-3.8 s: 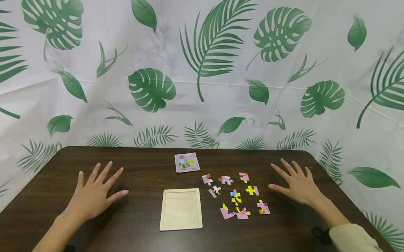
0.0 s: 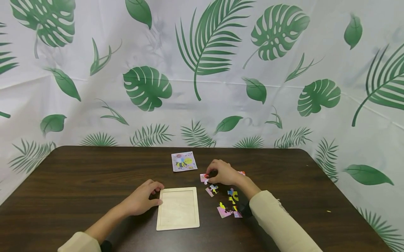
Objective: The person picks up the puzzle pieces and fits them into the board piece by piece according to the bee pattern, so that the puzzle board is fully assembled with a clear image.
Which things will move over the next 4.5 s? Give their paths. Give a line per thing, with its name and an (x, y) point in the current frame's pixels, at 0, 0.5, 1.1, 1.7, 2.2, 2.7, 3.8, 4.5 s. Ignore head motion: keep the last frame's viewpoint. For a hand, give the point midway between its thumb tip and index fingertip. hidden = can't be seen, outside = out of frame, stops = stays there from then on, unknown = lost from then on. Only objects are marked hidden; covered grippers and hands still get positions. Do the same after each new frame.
pink corner puzzle piece with red flower: (205, 178) (205, 179) (206, 177) (188, 187) (174, 197) (171, 197) (166, 199) (167, 198)
right hand: (209, 178) (210, 179) (210, 177) (194, 187) (182, 196) (179, 199) (173, 199) (183, 191)

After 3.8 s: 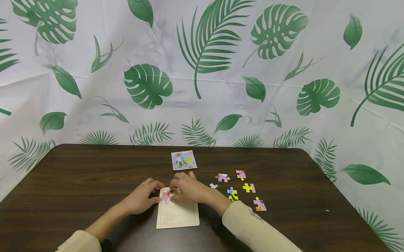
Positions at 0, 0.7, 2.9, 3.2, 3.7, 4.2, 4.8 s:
pink edge puzzle piece with red and blue tabs: (222, 178) (222, 178) (222, 176) (222, 177) (219, 176) (204, 181) (183, 189)
right hand: (173, 196) (183, 189) (226, 178) (227, 179) (223, 178) (208, 182) (189, 191)

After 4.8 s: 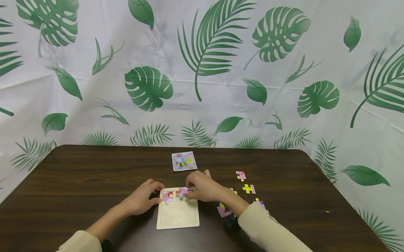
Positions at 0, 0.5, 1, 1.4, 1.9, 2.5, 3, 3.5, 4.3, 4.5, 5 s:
right hand: (189, 193) (184, 196) (183, 196) (182, 196) (183, 196) (184, 198) (189, 193) (203, 186) (239, 172) (243, 173) (245, 175)

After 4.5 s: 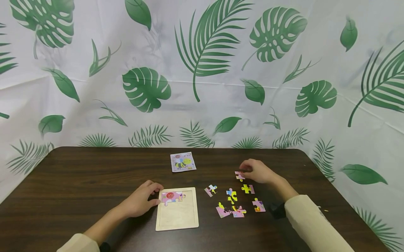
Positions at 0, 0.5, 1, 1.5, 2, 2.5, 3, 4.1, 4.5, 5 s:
pink corner puzzle piece with yellow tab: (240, 176) (240, 176) (240, 175) (241, 175) (241, 176) (242, 177) (242, 177) (209, 183) (193, 193) (188, 196)
right hand: (242, 172) (244, 174) (244, 175) (244, 176) (245, 177) (245, 178) (246, 178) (214, 184) (197, 193) (192, 197)

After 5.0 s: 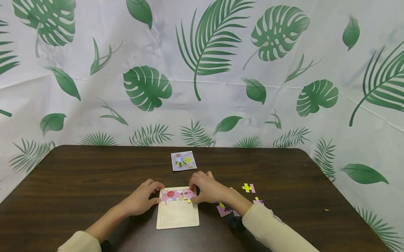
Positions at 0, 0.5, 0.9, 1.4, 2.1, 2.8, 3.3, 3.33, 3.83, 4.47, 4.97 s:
right hand: (193, 196) (192, 197) (192, 197) (190, 197) (193, 193) (210, 185) (214, 188) stops

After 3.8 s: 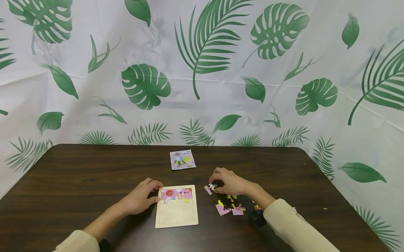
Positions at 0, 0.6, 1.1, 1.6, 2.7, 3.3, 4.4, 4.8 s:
pink edge puzzle piece with pale blue bee wing: (210, 188) (210, 189) (211, 188) (212, 188) (188, 195) (171, 202) (166, 204) (167, 204)
right hand: (214, 188) (215, 189) (214, 189) (215, 189) (192, 196) (178, 204) (171, 206) (172, 207)

